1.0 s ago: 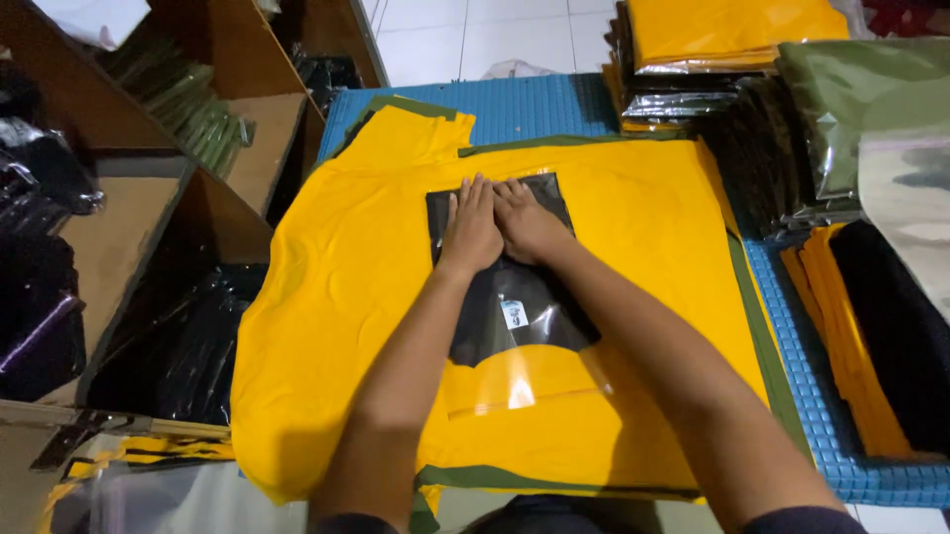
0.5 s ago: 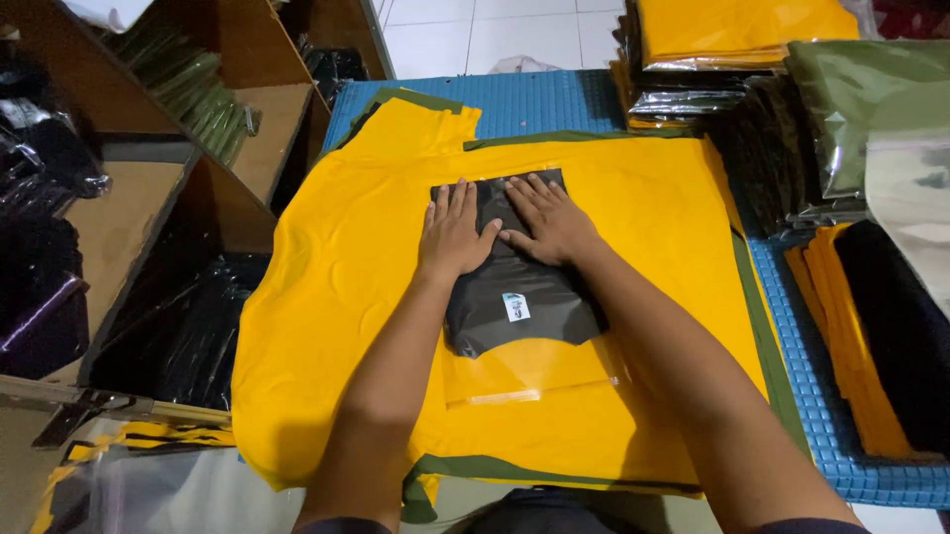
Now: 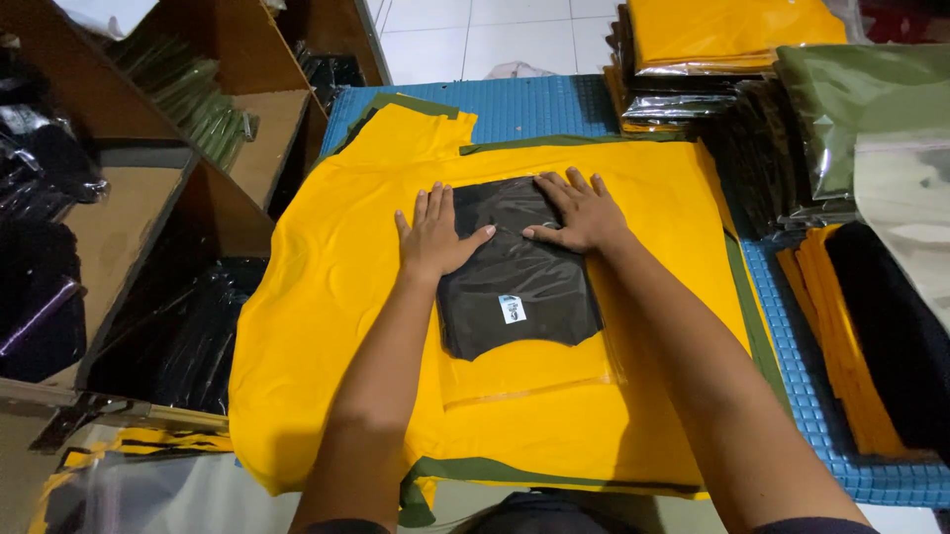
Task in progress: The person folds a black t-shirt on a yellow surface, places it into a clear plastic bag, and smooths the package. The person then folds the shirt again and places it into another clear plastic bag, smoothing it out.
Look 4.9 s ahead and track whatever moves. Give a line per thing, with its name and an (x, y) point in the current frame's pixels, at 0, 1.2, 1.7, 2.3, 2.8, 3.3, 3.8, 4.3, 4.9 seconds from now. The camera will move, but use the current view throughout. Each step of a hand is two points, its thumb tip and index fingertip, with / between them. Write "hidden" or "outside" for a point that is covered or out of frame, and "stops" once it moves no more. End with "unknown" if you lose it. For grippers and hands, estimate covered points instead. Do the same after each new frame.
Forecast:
black t-shirt in clear plastic bag: (514, 273) (514, 273) (514, 273) (514, 273) (514, 273) (510, 267) (519, 263) (519, 274) (473, 268)
left hand: (491, 224)/(450, 187) (490, 297)/(450, 244) (481, 369)/(467, 298) (436, 341)/(457, 319) (417, 316)/(419, 288) (440, 230)/(411, 206) (407, 312)/(406, 291) (397, 282)/(414, 275) (369, 160)/(351, 163)
right hand: (524, 229)/(537, 179) (552, 307)/(562, 226) (584, 354)/(584, 251) (628, 339)/(586, 280) (607, 311)/(592, 293) (411, 376)/(431, 334) (562, 339)/(563, 332) (581, 348)/(575, 328) (596, 215)/(581, 227)

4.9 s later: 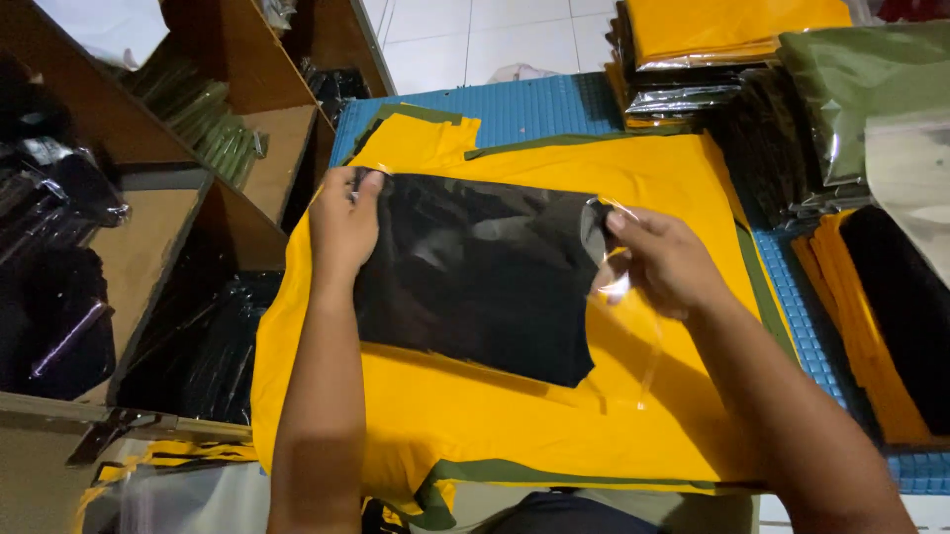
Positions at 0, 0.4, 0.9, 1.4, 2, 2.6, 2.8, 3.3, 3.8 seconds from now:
black t-shirt in clear plastic bag: (484, 276) (502, 294) (518, 281) stops
left hand: (377, 174)/(360, 178) (414, 225)/(401, 222) (491, 251)/(473, 212) (498, 257)/(488, 222) (486, 262)/(483, 224) (469, 272)/(438, 234) (457, 275)/(423, 240) (487, 302)/(467, 253) (548, 333)/(530, 274)
right hand: (606, 217)/(591, 230) (607, 244)/(609, 217) (643, 218)/(658, 189) (496, 309)/(512, 254) (475, 275)/(487, 231) (518, 306)/(547, 228) (529, 326)/(555, 230) (504, 362)/(522, 266) (598, 269)/(601, 246)

